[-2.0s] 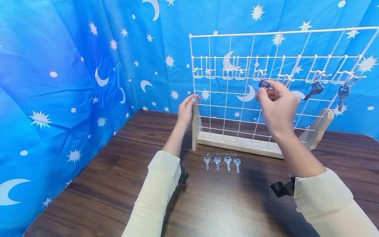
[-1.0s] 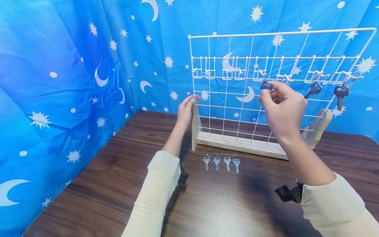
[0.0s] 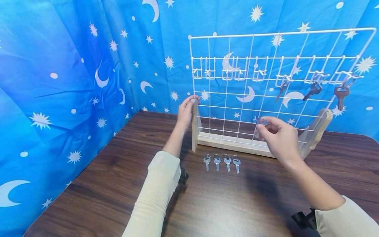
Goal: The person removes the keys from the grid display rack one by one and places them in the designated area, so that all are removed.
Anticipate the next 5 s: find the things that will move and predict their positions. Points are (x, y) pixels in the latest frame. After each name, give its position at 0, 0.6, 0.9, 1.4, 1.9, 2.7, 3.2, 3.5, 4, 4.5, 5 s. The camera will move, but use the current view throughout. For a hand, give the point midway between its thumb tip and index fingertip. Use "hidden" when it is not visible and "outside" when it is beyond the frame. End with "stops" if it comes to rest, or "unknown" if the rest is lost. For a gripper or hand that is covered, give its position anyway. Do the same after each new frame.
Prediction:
silver key with small ring: (259, 126) (254, 142) (253, 148) (249, 161) (248, 164) stops
right hand: (260, 123) (255, 139) (254, 147) (249, 162) (248, 165) (249, 165) (249, 164) (254, 153) (286, 99) (285, 83) (285, 85)

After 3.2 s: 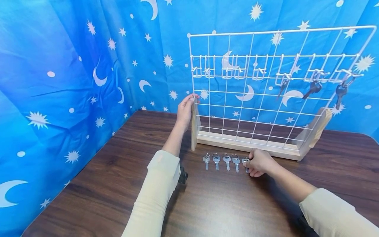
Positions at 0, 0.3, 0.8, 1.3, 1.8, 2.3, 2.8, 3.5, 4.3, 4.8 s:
silver key with small ring: (282, 88) (282, 88) (282, 88) (282, 87) (283, 88) (285, 89) (287, 92) (292, 92) (293, 107) (285, 121)
right hand: (249, 163) (253, 152) (286, 98) (285, 82) (284, 84) (288, 85) (289, 88) (294, 90) (294, 106) (286, 119)

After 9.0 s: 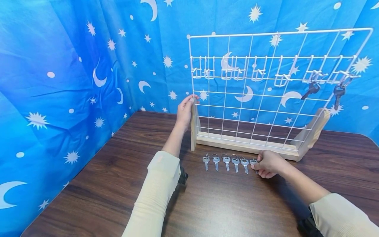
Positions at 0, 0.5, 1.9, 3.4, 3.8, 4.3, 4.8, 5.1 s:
silver key with small ring: (312, 90) (312, 90) (312, 90) (326, 91) (324, 95) (313, 114) (292, 134) (283, 143)
right hand: (258, 166) (268, 151) (307, 88) (319, 90) (318, 95) (309, 116) (293, 132) (283, 140)

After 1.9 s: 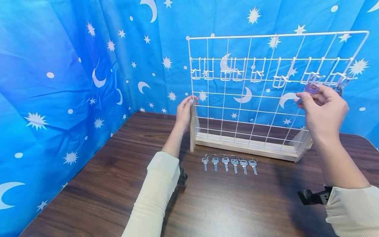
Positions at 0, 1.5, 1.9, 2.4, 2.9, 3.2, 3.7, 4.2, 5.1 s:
silver key with small ring: (310, 91) (324, 92) (322, 96) (312, 115) (291, 135) (281, 144) (273, 157) (270, 166) (267, 167)
right hand: (305, 89) (317, 91) (316, 96) (307, 117) (291, 133) (282, 141) (273, 157) (270, 167) (267, 169)

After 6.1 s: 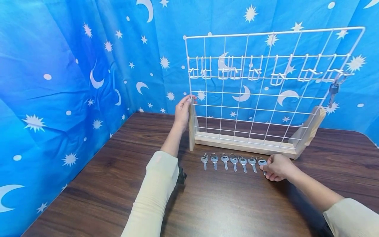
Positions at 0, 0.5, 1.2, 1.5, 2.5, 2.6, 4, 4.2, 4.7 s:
silver key with large ring: (334, 90) (334, 90) (334, 90) (334, 90) (343, 91) (344, 91) (331, 112) (319, 123) (294, 143)
right hand: (266, 168) (266, 169) (327, 113) (338, 93) (344, 94) (346, 94) (332, 114) (322, 124) (297, 143)

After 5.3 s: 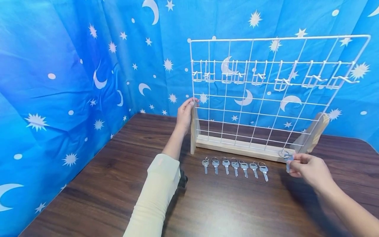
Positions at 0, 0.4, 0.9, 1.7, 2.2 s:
silver key with large ring: (288, 159) (283, 167) (278, 174) (276, 172) hidden
right hand: (291, 159) (286, 167) (280, 175) (280, 174) unknown

